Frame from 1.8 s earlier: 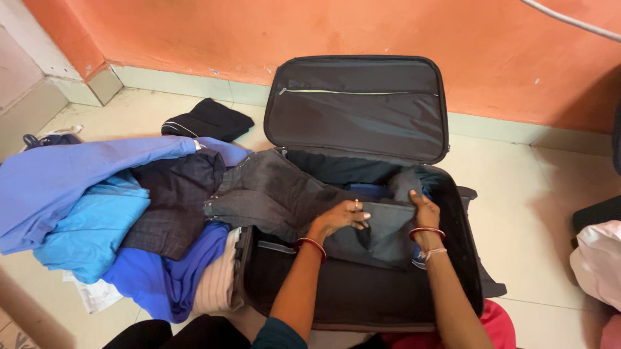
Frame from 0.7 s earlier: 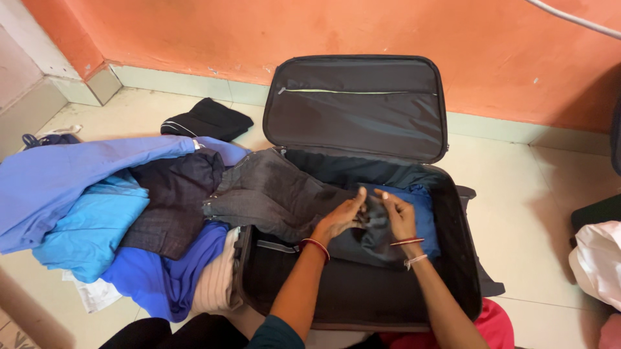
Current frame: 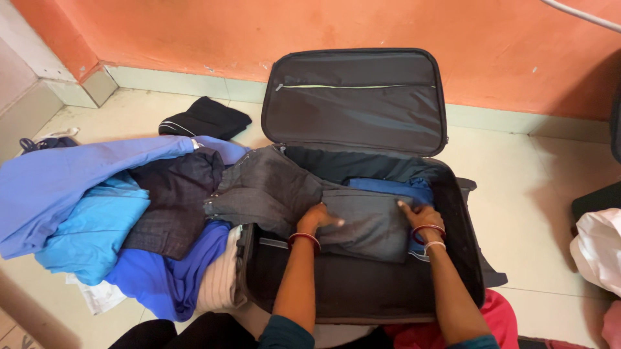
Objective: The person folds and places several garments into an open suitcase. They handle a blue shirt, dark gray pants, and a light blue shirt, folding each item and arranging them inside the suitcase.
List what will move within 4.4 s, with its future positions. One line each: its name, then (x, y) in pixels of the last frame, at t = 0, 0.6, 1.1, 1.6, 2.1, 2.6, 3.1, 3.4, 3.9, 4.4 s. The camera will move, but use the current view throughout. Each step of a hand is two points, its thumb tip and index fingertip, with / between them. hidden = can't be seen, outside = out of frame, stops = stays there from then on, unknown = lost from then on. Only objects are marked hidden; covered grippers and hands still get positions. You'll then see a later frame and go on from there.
dark gray pants: (310, 206) (316, 200) (363, 216) (366, 220) (363, 220) (361, 213) (384, 218) (377, 219) (378, 217) (368, 219)
left hand: (341, 222)/(325, 206) (335, 221)/(329, 207) (369, 231)/(362, 216) (303, 200)/(282, 185) (286, 202)/(278, 196) (276, 190)/(266, 169) (354, 183)/(356, 172) (426, 223)/(432, 209) (444, 240)/(439, 220) (407, 207)/(389, 205)
right hand: (401, 207)/(419, 212) (413, 211)/(420, 211) (451, 219)/(464, 219) (450, 216)/(462, 218) (448, 217)/(460, 219) (448, 209)/(448, 212) (441, 214)/(437, 211) (433, 217)/(424, 211) (435, 207)/(423, 217) (416, 213)/(414, 221)

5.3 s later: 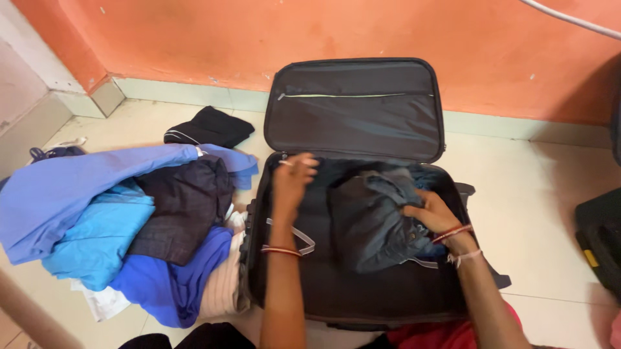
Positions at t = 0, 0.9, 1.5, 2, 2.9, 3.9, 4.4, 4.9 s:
dark gray pants: (376, 221) (288, 211) (320, 216) (326, 205) (314, 204) stops
light blue drawstring pants: (85, 179) (85, 179) (85, 179) (85, 179) (85, 179) (85, 179) (85, 179) (271, 64)
left hand: (304, 159)/(310, 157) (284, 180)/(281, 179) (286, 181)/(280, 181) (289, 196)/(280, 177) (321, 215)/(302, 187) (327, 184)/(316, 178) (181, 144)/(166, 145) (378, 93)/(370, 55)
right hand: (403, 212)/(397, 203) (316, 182)/(321, 174) (368, 207)/(370, 206) (363, 213)/(377, 207) (331, 221)/(341, 197) (330, 219)/(340, 195) (332, 221)/(342, 197) (338, 218)/(346, 197)

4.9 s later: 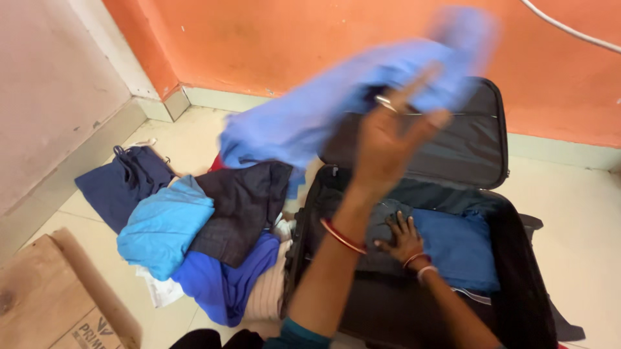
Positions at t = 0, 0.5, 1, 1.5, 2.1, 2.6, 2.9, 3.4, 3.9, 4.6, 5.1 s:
light blue drawstring pants: (335, 102) (403, 197) (421, 210) (407, 209) (450, 220) (473, 221) (517, 237) (449, 230) (436, 231) stops
left hand: (434, 126)/(427, 88) (395, 217)/(402, 218) (349, 178)/(346, 174) (425, 270)/(432, 252) (429, 220)/(425, 217) (380, 192)/(383, 189) (353, 187)/(347, 178) (457, 243)/(447, 216) (411, 207)/(423, 215) (424, 227)/(429, 220) (438, 233)/(431, 222)
right hand: (377, 240)/(386, 219) (473, 222)/(454, 219) (526, 220)/(500, 207) (441, 214)/(424, 215) (490, 222)/(468, 222) (479, 227)/(459, 227) (480, 226)/(453, 227) (462, 222)/(431, 225) (437, 231)/(430, 232) (437, 249)/(441, 240) (434, 242)/(442, 240)

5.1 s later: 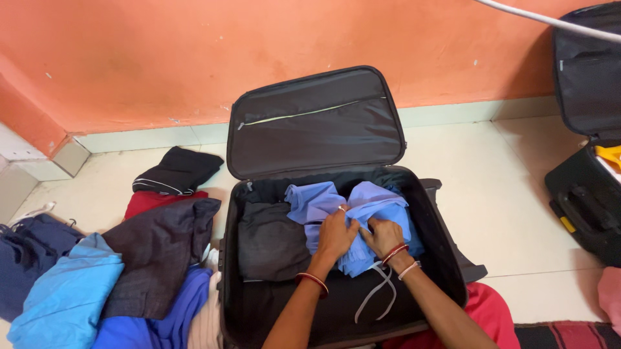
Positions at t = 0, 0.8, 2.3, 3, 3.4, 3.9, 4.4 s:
light blue drawstring pants: (355, 215) (355, 203) (390, 196) (324, 233) (317, 195) (324, 217) (322, 248)
left hand: (358, 219)/(351, 210) (194, 187)/(208, 180) (273, 182)/(266, 168) (339, 210)/(338, 181) (294, 116)/(296, 119) (261, 104)/(259, 114) (343, 245)/(371, 190)
right hand: (360, 227)/(367, 223) (541, 181)/(520, 201) (555, 99)/(544, 92) (350, 187)/(348, 175) (374, 235)/(377, 223) (416, 240)/(420, 230) (391, 213)/(382, 212)

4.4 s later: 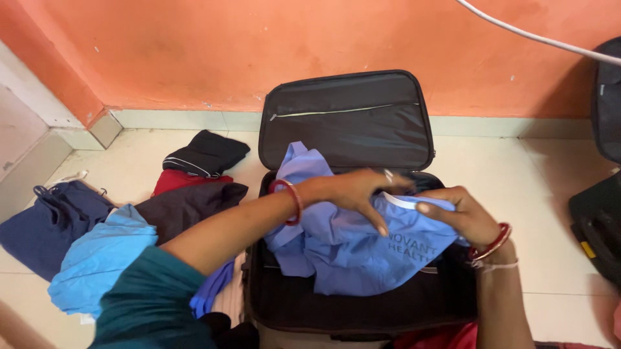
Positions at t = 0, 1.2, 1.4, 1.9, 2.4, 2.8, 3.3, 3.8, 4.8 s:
light blue drawstring pants: (354, 238) (361, 230) (351, 237) (345, 229) (380, 202) (396, 184) (360, 213) (367, 228) (387, 217)
left hand: (380, 236)/(409, 186) (352, 183)/(373, 175) (377, 180)/(381, 193) (371, 152)/(379, 150) (346, 91)/(350, 66) (313, 69)/(314, 49) (366, 149)/(387, 126) (388, 175)/(409, 154) (401, 164)/(400, 148)
right hand: (425, 211)/(415, 209) (445, 169)/(456, 174) (392, 184)/(396, 175) (388, 222)/(404, 187) (493, 207)/(491, 191) (496, 205)/(501, 204) (399, 208)/(398, 200) (390, 205)/(392, 178) (423, 166)/(437, 138)

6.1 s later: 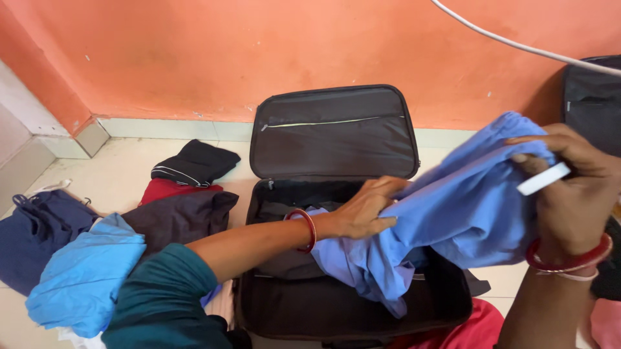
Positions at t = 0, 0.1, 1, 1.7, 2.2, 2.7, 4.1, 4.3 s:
light blue drawstring pants: (441, 208) (451, 214) (433, 206) (440, 222) (400, 234) (404, 278) (399, 283) (396, 274)
left hand: (393, 224)/(404, 200) (395, 233)/(409, 205) (329, 173)/(342, 156) (284, 162)/(288, 152) (272, 195)/(279, 199) (346, 230)/(343, 228) (345, 231)/(347, 232) (340, 214)/(342, 213)
right hand: (515, 156)/(517, 141) (535, 153)/(539, 145) (568, 167)/(559, 163) (571, 230)/(566, 226) (569, 238)/(565, 231) (570, 280)/(564, 275) (615, 290)/(606, 295) (612, 267)/(603, 271)

